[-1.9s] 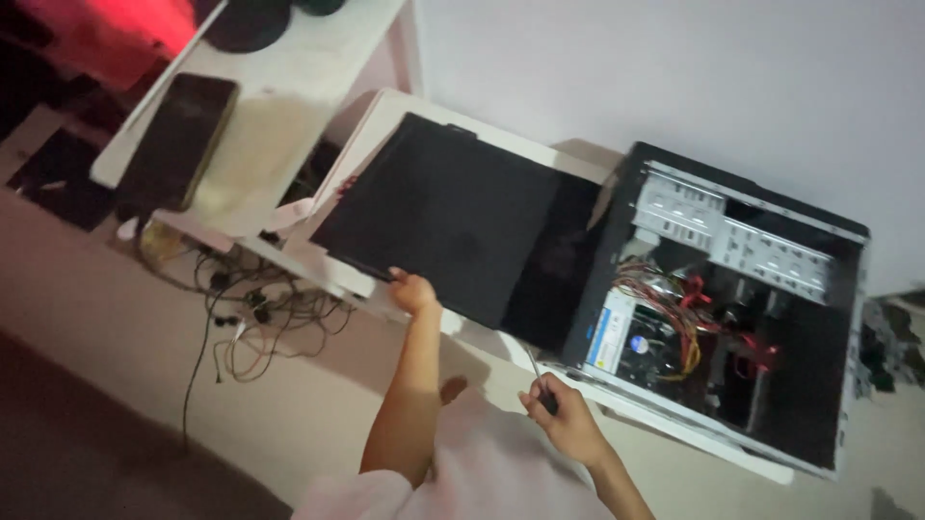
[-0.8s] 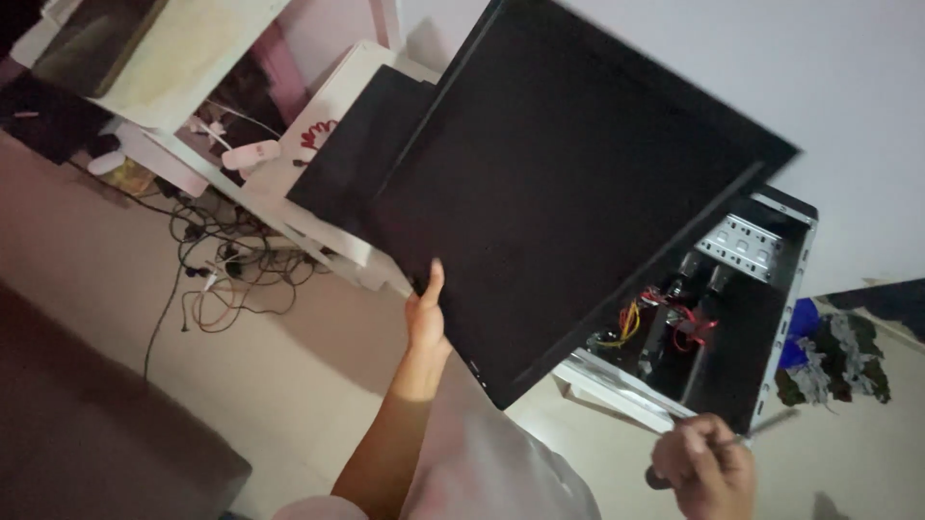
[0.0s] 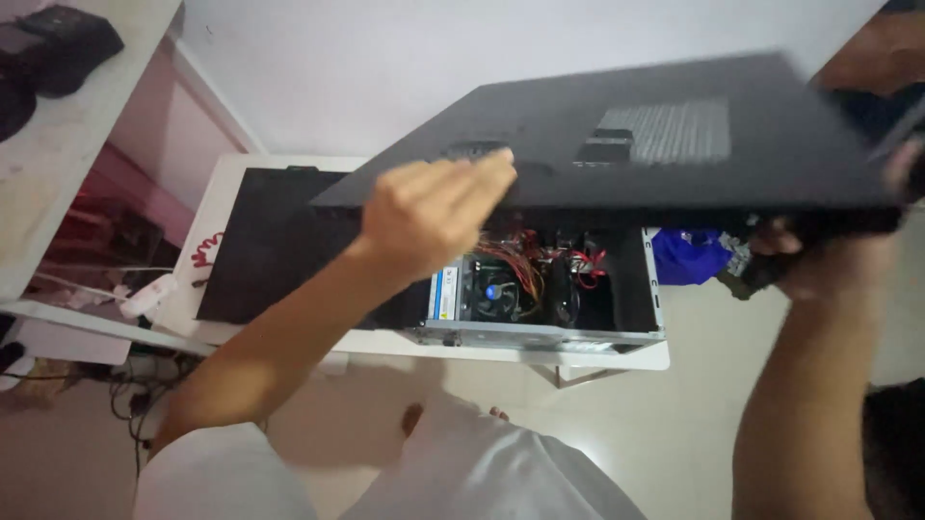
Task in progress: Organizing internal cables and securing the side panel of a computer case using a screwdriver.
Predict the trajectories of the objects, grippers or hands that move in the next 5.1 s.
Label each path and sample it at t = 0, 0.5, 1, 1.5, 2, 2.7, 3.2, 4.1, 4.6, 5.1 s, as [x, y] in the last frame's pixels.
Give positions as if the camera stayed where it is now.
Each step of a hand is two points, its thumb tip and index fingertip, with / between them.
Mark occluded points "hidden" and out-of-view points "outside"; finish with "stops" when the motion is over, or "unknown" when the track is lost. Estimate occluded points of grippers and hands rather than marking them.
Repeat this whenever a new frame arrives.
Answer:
black vented side panel: [607, 147] [530, 219] [537, 246] [544, 244] [532, 238] [531, 237] [533, 237] [533, 251] [539, 245] [530, 222]
dark-handled screwdriver: [885, 152] [715, 187] [705, 221] [681, 228] [655, 226] [655, 238] [655, 236] [653, 237] [653, 237] [675, 352]
left hand: [482, 174]/[509, 171] [510, 273]/[522, 261] [550, 317]/[558, 306] [548, 325]/[570, 318] [539, 343]/[556, 311] [520, 260]/[503, 220] [496, 191]/[467, 162] [535, 135]/[507, 118] [528, 136]/[507, 125] [435, 333]/[397, 279]
right hand: [869, 156]/[795, 166] [662, 210]/[663, 210] [659, 238]/[660, 232] [649, 240]/[657, 249] [639, 236]/[654, 251] [635, 244]/[652, 255] [635, 237]/[648, 249] [631, 237]/[639, 255] [631, 238]/[643, 259] [652, 340]/[654, 319]

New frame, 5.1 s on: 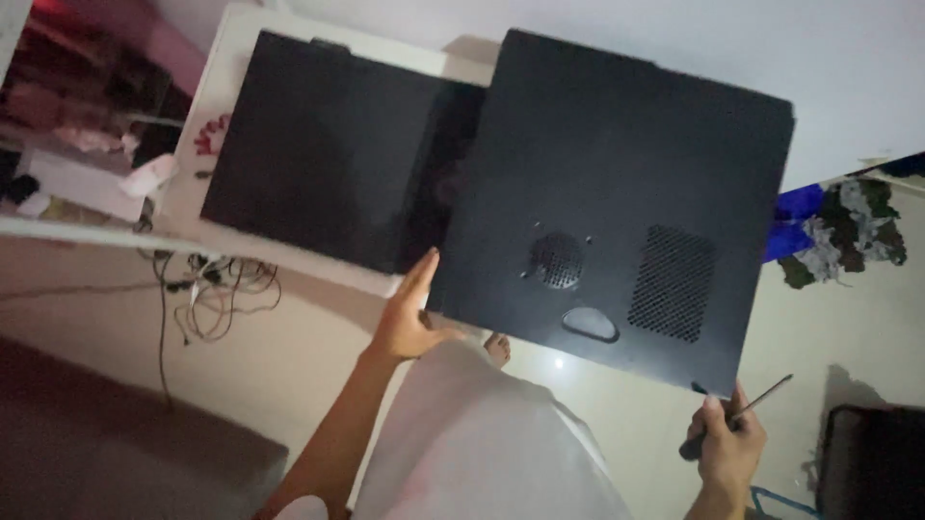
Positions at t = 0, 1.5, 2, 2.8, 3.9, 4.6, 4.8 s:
dark-handled screwdriver: [734, 417] [642, 452] [595, 396] [597, 404] [680, 458] [681, 447] [685, 448]
small metal screw: hidden hidden [401, 224] [586, 367] hidden hidden hidden
left hand: [464, 323]/[433, 249] [443, 215]/[440, 206] [397, 234]/[403, 224] [591, 364]/[591, 360] [686, 390]/[686, 386] [692, 384]/[690, 384] [694, 381]/[692, 381]
right hand: [712, 396]/[722, 367] [691, 428]/[677, 415] [631, 367]/[596, 365] [598, 405]/[574, 413] [680, 447]/[652, 455] [680, 437]/[653, 449] [687, 437]/[658, 451]

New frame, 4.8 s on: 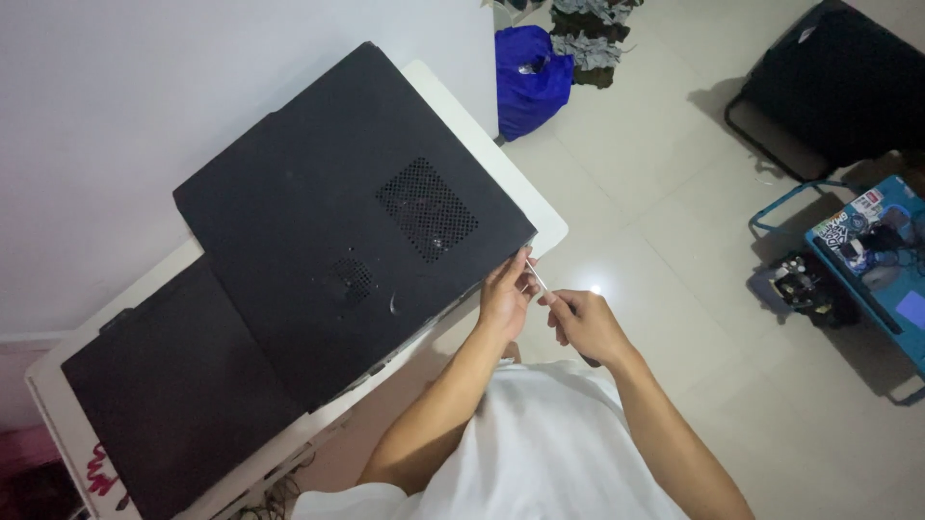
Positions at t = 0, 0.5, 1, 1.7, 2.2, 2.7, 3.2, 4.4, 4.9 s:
dark-handled screwdriver: [555, 300] [564, 314] [571, 316] [565, 316] [567, 316] [569, 314] [562, 314] [581, 310] [578, 290]
left hand: [526, 251]/[530, 251] [538, 260]/[542, 256] [540, 266]/[544, 267] [580, 314]/[565, 314] [581, 308]/[575, 306] [578, 313]/[580, 295] [551, 287]/[559, 278] [490, 257]/[524, 272] [359, 422]/[381, 428]
right hand: [546, 294]/[546, 322] [545, 289]/[538, 313] [605, 331]/[580, 343] [582, 346]/[587, 338] [582, 342]/[574, 351] [603, 328]/[581, 354] [582, 337]/[570, 350] [575, 314]/[578, 316] [585, 296]/[582, 309]

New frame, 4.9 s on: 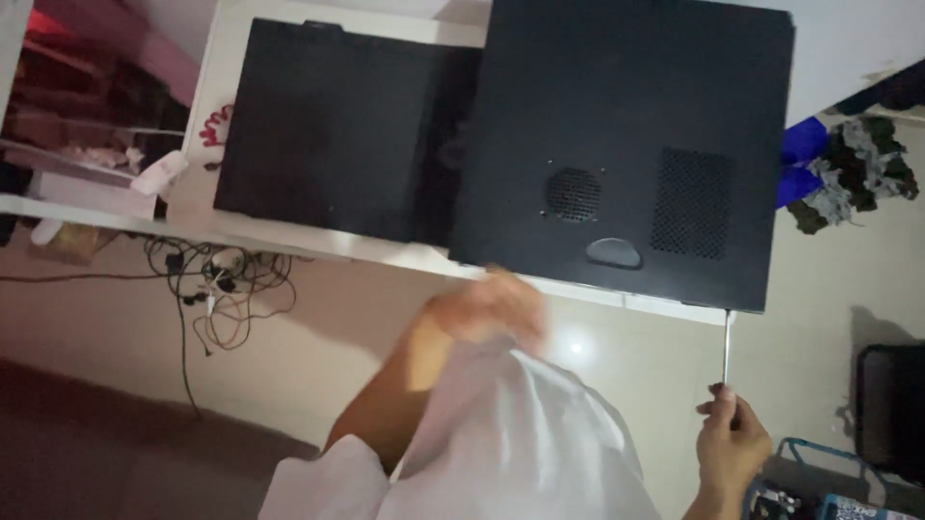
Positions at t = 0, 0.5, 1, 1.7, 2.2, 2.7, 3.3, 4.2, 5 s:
dark-handled screwdriver: [726, 378] [717, 369] [697, 379] [732, 415] [516, 373] [458, 375] [428, 334] [477, 341] [476, 332]
small metal screw: hidden hidden hidden [433, 167] [435, 227] [438, 313] [419, 268] hidden hidden
left hand: [535, 315]/[535, 333] [443, 229]/[433, 197] [445, 180]/[443, 170] [433, 166]/[419, 167] [435, 250]/[441, 243] [436, 304]/[439, 303] [414, 270]/[424, 269] [487, 281]/[493, 276] [487, 272]/[493, 272]
right hand: [731, 389]/[706, 392] [714, 383]/[699, 391] [699, 390]/[676, 398] [736, 414]/[713, 418] [514, 379]/[509, 382] [450, 383]/[452, 383] [421, 344]/[427, 353] [468, 344]/[467, 349] [467, 341]/[464, 345]

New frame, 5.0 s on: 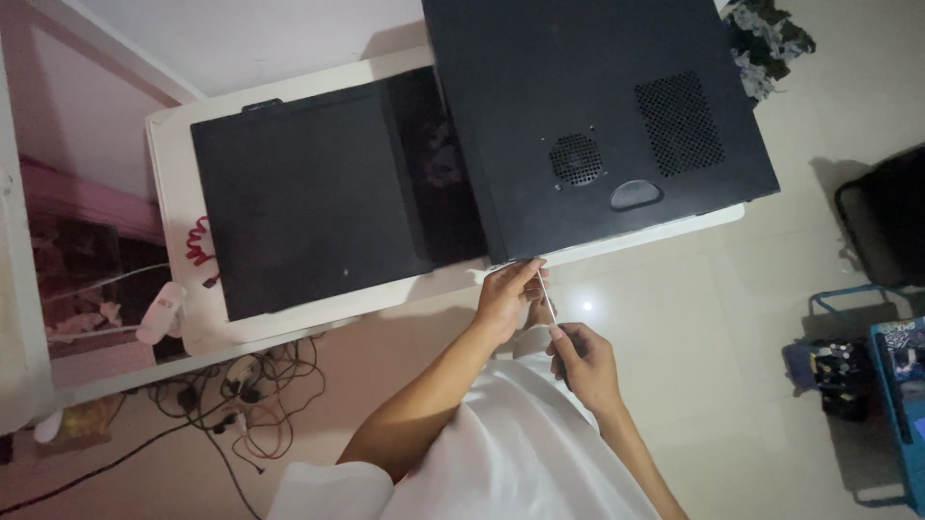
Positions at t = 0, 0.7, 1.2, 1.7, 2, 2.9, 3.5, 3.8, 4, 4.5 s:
left hand: [539, 263]/[542, 261] [545, 278]/[544, 279] [568, 341]/[563, 328] [569, 338]/[557, 336] [568, 338]/[567, 327] [530, 279]/[545, 283] [532, 280]/[540, 287] [520, 271]/[532, 281] [499, 251]/[532, 274] [504, 254]/[517, 280]
right hand: [555, 333]/[550, 338] [554, 344]/[555, 336] [573, 348]/[557, 354] [568, 370]/[566, 358] [585, 354]/[558, 366] [554, 354]/[556, 355] [547, 340]/[544, 350] [541, 332]/[547, 328] [554, 330]/[555, 314] [555, 316]/[534, 339]

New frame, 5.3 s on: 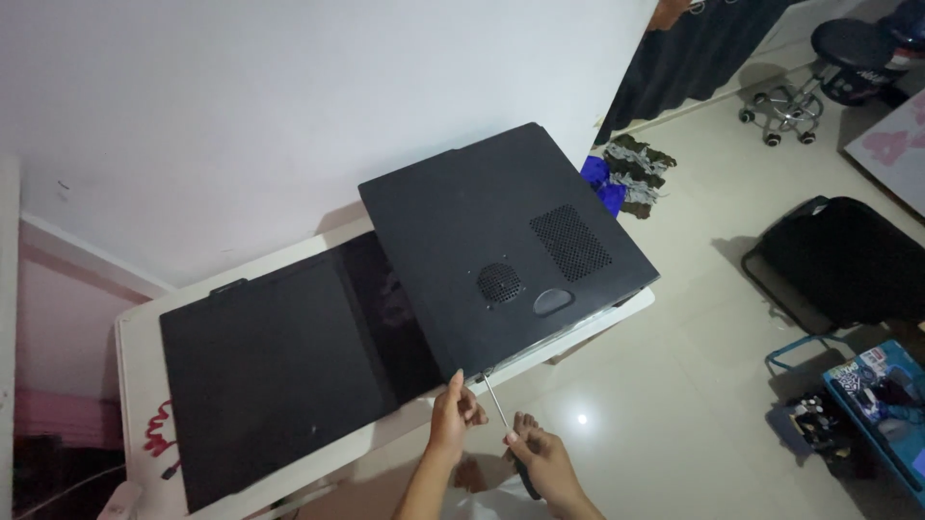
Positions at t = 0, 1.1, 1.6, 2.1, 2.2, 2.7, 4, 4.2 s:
black vented side panel: [503, 246] [503, 246] [503, 246] [502, 245] [498, 262] [508, 267] [471, 277] [461, 276]
black computer case: [503, 251] [503, 251] [503, 251] [501, 248] [497, 264] [508, 271] [479, 274] [473, 271]
dark-handled screwdriver: [512, 436] [520, 439] [685, 390] [639, 234] [621, 231] hidden [592, 203] [581, 198]
left hand: [458, 374]/[469, 407] [459, 376]/[471, 409] [407, 351]/[415, 380] [407, 269]/[406, 296] [402, 273]/[408, 302] [403, 276]/[406, 289] [342, 308]/[350, 325] [337, 310]/[342, 324]
right hand: [508, 430]/[507, 450] [517, 416]/[513, 449] [677, 348]/[665, 360] [624, 222]/[622, 235] [611, 222]/[612, 235] [581, 231]/[581, 241] [564, 187]/[582, 219] [553, 179]/[579, 215]

